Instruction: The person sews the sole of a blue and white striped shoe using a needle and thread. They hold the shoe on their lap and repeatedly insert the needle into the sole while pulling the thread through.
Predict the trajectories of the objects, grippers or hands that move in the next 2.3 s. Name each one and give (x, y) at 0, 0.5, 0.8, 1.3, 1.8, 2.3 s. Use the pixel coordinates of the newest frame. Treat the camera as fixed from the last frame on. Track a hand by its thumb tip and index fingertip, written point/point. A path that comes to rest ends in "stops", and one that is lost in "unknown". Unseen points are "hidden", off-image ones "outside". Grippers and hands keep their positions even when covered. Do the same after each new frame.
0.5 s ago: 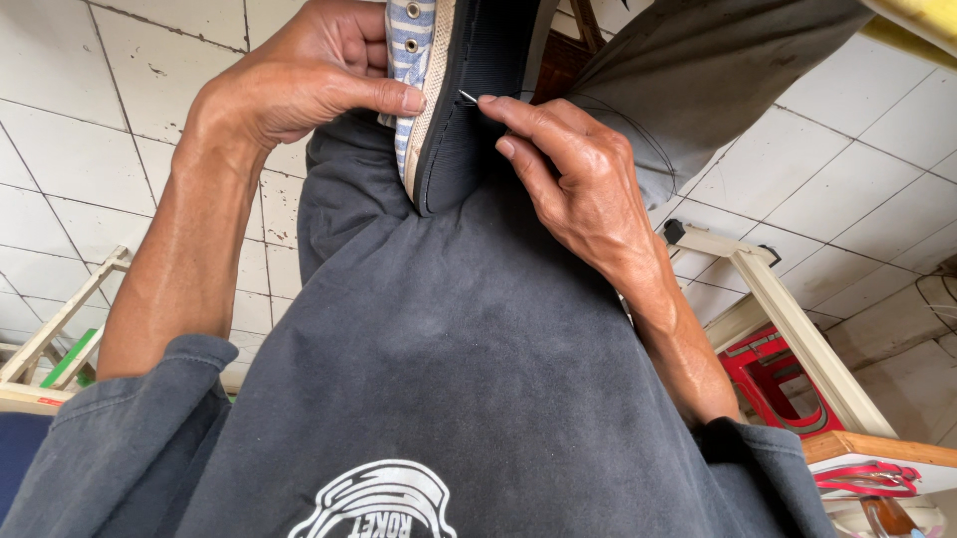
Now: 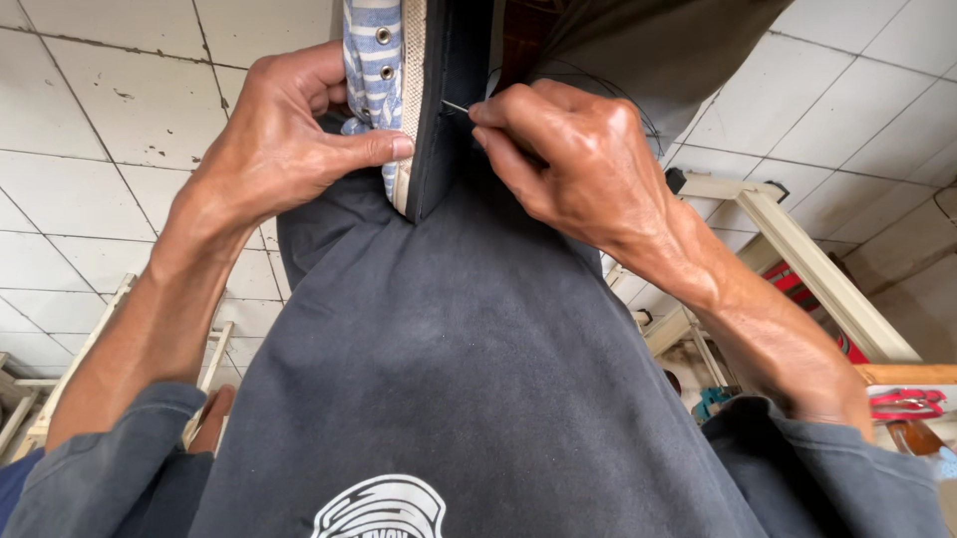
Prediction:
blue and white striped shoe: (414, 93) (392, 78) (335, 97) (340, 129) (340, 129) (366, 93)
wooden-handled sewing needle (awl): (467, 112) (456, 121) (449, 128) (406, 102) (462, 123) (463, 116)
thin black thread: (616, 90) (616, 90) (482, 102) (249, 124) (293, 123) hidden
left hand: (419, 150)/(417, 90) (419, 138)/(410, 92) (373, 164)/(364, 98) (212, 108)/(202, 113) (244, 70)/(268, 78) (378, 128)/(362, 136)
right hand: (482, 130)/(480, 120) (448, 100)/(453, 101) (430, 142)/(424, 101) (410, 133)/(407, 89) (462, 152)/(461, 108) (456, 148)/(462, 109)

